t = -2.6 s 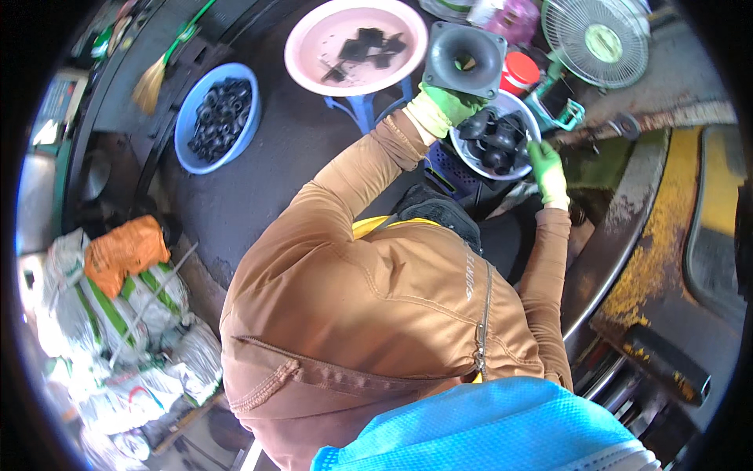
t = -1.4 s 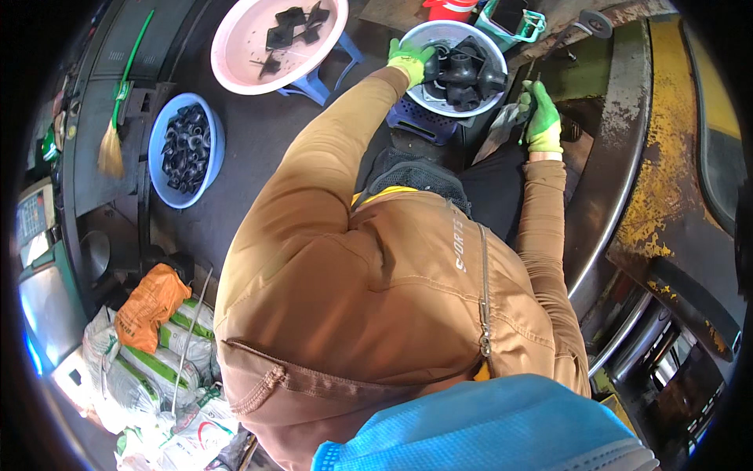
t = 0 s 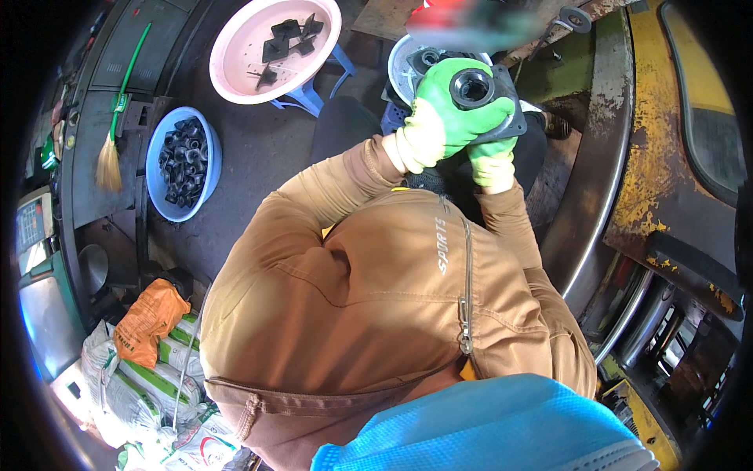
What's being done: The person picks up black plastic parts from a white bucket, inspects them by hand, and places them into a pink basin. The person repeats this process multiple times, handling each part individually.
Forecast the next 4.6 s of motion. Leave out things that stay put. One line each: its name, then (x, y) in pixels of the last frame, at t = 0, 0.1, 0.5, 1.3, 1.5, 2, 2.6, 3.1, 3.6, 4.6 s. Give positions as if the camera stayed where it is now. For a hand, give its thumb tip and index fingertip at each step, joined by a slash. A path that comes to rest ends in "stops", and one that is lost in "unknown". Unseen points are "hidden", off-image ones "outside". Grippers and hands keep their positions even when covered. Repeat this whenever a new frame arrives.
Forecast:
black plastic horn-shaped part: (480, 97) (479, 97) (480, 122) (489, 107) (485, 112) (463, 130) (480, 106) (472, 137) (487, 97) (395, 19)
left hand: (502, 114)/(489, 76) (500, 116)/(492, 79) (486, 147)/(501, 119) (500, 131)/(509, 93) (492, 136)/(510, 104) (451, 161)/(490, 145) (496, 132)/(506, 96) (462, 178)/(498, 156) (506, 124)/(506, 82) (431, 44)/(422, 12)
right hand: (464, 99)/(482, 77) (462, 109)/(478, 80) (477, 133)/(467, 103) (464, 120)/(478, 83) (465, 131)/(471, 92) (450, 137)/(442, 104) (461, 122)/(472, 89) (461, 155)/(450, 116) (471, 105)/(501, 77) (499, 74)/(473, 86)

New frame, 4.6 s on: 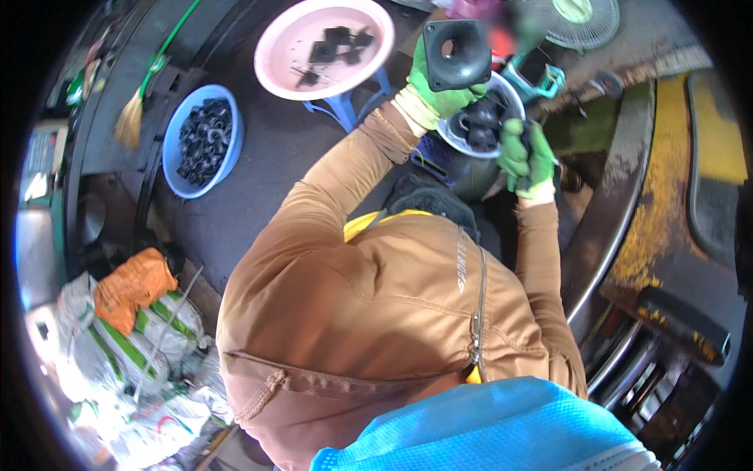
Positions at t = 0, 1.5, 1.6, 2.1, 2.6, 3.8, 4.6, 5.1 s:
black plastic horn-shaped part: hidden (497, 103) (508, 109) (504, 109) (518, 114) (527, 153) (530, 150) (524, 159)
black-handled trimming knife: (521, 147) (537, 163) (536, 162) (535, 152) (526, 157) hidden hidden hidden
left hand: (481, 84)/(481, 54) (503, 122)/(497, 103) (512, 129)/(514, 111) (504, 137)/(520, 120) (527, 130)/(530, 94) (531, 175)/(548, 149) (537, 171)/(553, 144) (529, 183)/(547, 162)
right hand: (534, 124)/(509, 131) (558, 146)/(543, 141) (557, 147)/(543, 142) (555, 143)/(541, 130) (524, 142)/(527, 124) (521, 166)/(518, 134) (497, 156)/(524, 125) (497, 172)/(505, 138)

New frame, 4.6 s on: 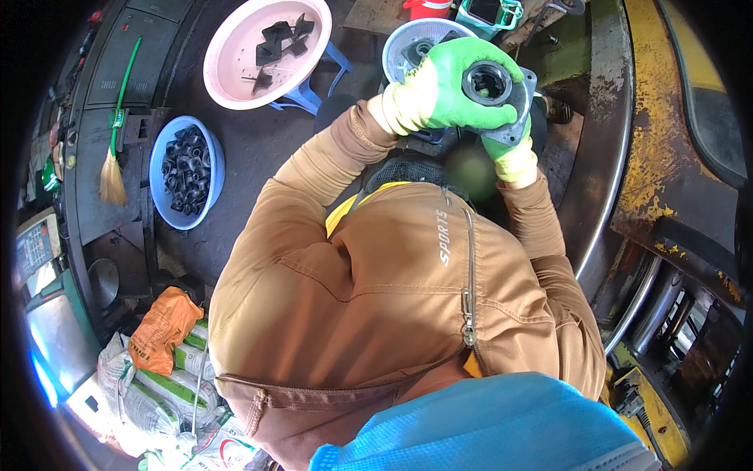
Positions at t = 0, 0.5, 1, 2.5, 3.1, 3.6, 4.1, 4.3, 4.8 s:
black plastic horn-shaped part: (493, 92) (487, 104) (487, 103) (439, 49) (425, 54) (438, 74) (440, 83) (436, 81) (443, 86)
black-handled trimming knife: hidden hidden hidden (484, 110) (507, 118) (511, 90) (480, 74) (483, 69) (501, 60)
left hand: (505, 114)/(516, 79) (497, 130)/(513, 102) (499, 127)/(512, 93) (443, 36)/(473, 33) (455, 59)/(451, 36) (468, 86)/(463, 49) (464, 74)/(478, 53) (455, 65)/(471, 50) (461, 70)/(475, 48)
right hand: (460, 107)/(480, 66) (462, 126)/(462, 86) (453, 131)/(460, 86) (488, 108)/(478, 91) (520, 108)/(514, 86) (512, 90)/(533, 75) (487, 60)/(490, 36) (503, 74)/(507, 51) (506, 64)/(514, 40)

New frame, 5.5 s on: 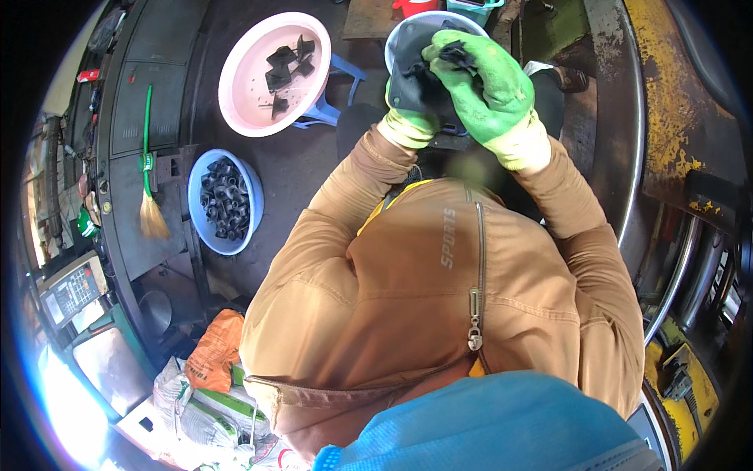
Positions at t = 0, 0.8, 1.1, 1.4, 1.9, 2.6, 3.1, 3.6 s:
black plastic horn-shaped part: (418, 75) (439, 53) (490, 78) (488, 87) (482, 101) (493, 90) (479, 99) (493, 120)
black-handled trimming knife: (453, 58) (517, 88) hidden hidden hidden hidden hidden hidden
left hand: (419, 57)/(447, 35) (426, 45)/(402, 7) (502, 108)/(473, 25) (517, 117)/(508, 60) (496, 125)/(511, 89) (513, 112)/(514, 71) (483, 128)/(507, 93) (473, 108)/(509, 74)
right hand: (438, 58)/(434, 37) (525, 60)/(517, 43) (470, 99)/(481, 62) (469, 87)/(470, 54) (459, 130)/(452, 88) (464, 98)/(463, 61) (468, 117)/(448, 98) (508, 66)/(510, 40)

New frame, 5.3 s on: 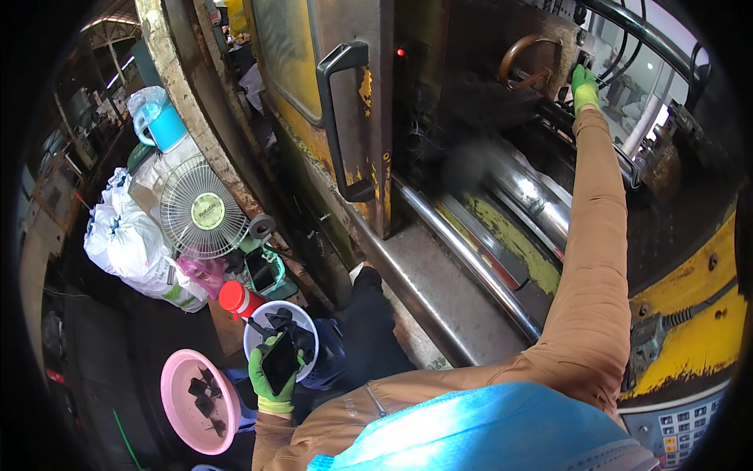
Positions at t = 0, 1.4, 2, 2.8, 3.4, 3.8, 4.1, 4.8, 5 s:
black plastic horn-shaped part: (280, 360) (270, 376) (217, 415) (293, 387) (299, 389) stops
black plastic horn-shaped part: (582, 61) (259, 307) (209, 414) (211, 401) stops
yellow sliding machine door with window: (318, 88) (318, 88) (317, 96) (263, 203) (438, 256) stops
left hand: (252, 352)/(271, 340) (237, 365)/(268, 332) (204, 413)/(206, 409) (281, 374)/(292, 371) (283, 378)/(301, 376) stops
right hand: (578, 65)/(583, 67) (293, 334)/(274, 337) (358, 123)/(379, 106) (380, 260)/(407, 257) (455, 215)/(476, 196) (534, 262)/(539, 241) (547, 271)/(545, 250) (555, 275)/(555, 253) (554, 275)/(552, 252)

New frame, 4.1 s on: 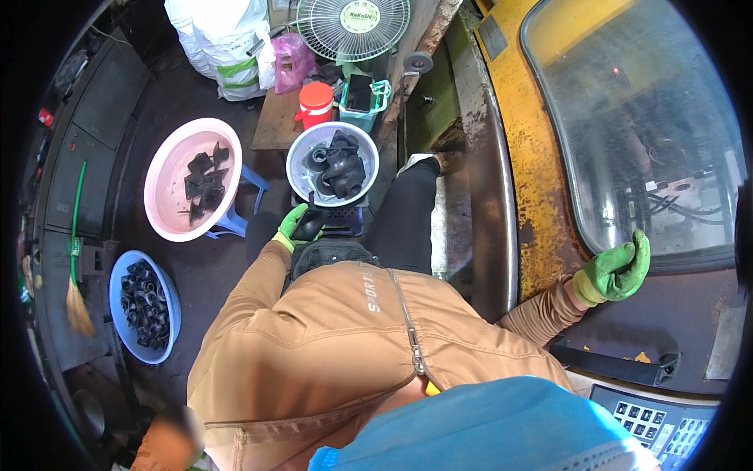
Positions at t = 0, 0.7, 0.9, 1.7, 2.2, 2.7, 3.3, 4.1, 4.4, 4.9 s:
black plastic horn-shaped part: (309, 223) (309, 223) (309, 225) (311, 224) (310, 224) (309, 224) (318, 212) (346, 182) (369, 191) (379, 192)
left hand: (302, 204)/(318, 211) (303, 205)/(317, 210) (304, 205)/(317, 211) (305, 205)/(318, 212) (304, 206)/(318, 213) (304, 207)/(319, 215) (313, 194)/(329, 193) (365, 201)/(358, 162) (376, 213)/(370, 161) (392, 213)/(392, 173)
right hand: (635, 248)/(641, 237) (634, 254)/(642, 243) (635, 253)/(641, 242) (633, 252)/(641, 241) (632, 254)/(640, 244) (631, 251)/(638, 242) (630, 245)/(638, 233) (400, 171)/(395, 158) (369, 206)/(365, 178) (347, 209)/(356, 175)

